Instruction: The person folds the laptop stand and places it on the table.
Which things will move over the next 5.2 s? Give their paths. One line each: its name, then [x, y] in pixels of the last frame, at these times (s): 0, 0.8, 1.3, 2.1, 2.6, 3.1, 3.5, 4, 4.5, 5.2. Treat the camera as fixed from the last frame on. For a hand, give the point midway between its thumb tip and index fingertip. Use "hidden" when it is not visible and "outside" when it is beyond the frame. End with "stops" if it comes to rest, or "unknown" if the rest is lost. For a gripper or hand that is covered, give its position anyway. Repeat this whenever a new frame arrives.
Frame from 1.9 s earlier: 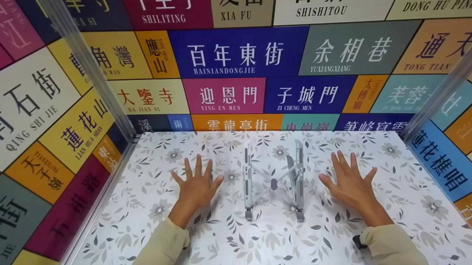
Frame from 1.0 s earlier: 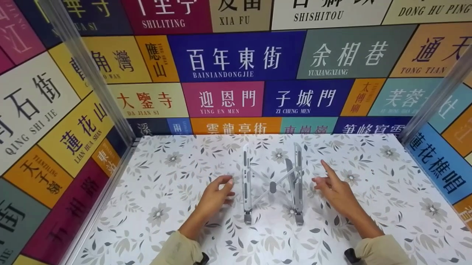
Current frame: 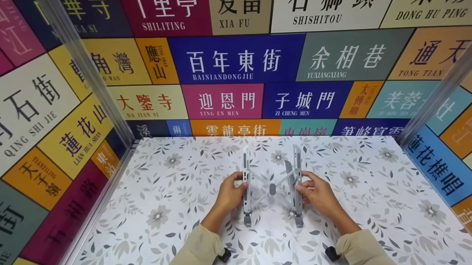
silver folding laptop stand: [272, 189] [273, 189] [273, 187] [275, 186] [276, 184] [274, 183] [273, 183] [271, 183] [268, 183] [267, 181]
left hand: [252, 175] [253, 176] [255, 176] [260, 177] [263, 177] [266, 178] [269, 178] [270, 178] [269, 178] [268, 203]
right hand: [301, 175] [299, 178] [298, 178] [297, 178] [294, 179] [287, 180] [284, 180] [278, 180] [274, 180] [267, 145]

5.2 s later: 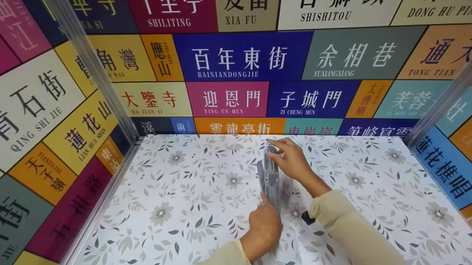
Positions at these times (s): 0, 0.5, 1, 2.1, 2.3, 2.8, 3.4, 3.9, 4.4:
left hand: [272, 202] [272, 201] [273, 205] [258, 209] [259, 202] [260, 196] [260, 195] [256, 189] [260, 174]
right hand: [272, 144] [270, 146] [277, 146] [302, 149] [297, 164] [292, 174] [294, 175] [300, 177] [306, 188]

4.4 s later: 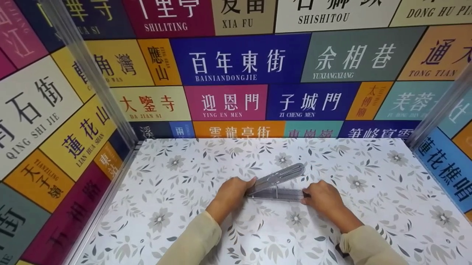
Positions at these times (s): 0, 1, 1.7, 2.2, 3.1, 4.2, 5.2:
left hand: [259, 179] [262, 174] [265, 178] [270, 177] [274, 175] [281, 171] [283, 172]
right hand: [307, 192] [308, 199] [310, 191] [308, 197] [306, 201] [289, 219] [280, 222]

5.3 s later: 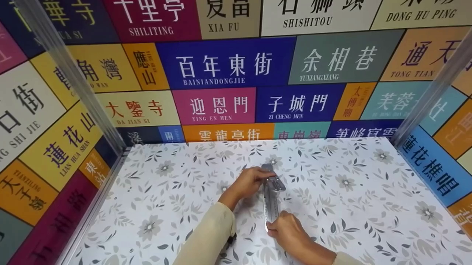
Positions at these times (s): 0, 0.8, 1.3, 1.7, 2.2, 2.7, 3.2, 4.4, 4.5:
left hand: [273, 174] [273, 174] [271, 174] [270, 175] [263, 183] [267, 190] [269, 190] [267, 180] [268, 182]
right hand: [271, 223] [272, 224] [272, 225] [274, 223] [280, 196] [276, 191] [278, 192] [276, 181] [275, 181]

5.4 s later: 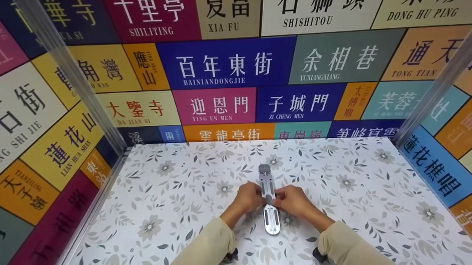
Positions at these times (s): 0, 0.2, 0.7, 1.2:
left hand: [269, 196] [272, 201] [276, 216] [275, 214]
right hand: [276, 195] [274, 201] [278, 216] [278, 214]

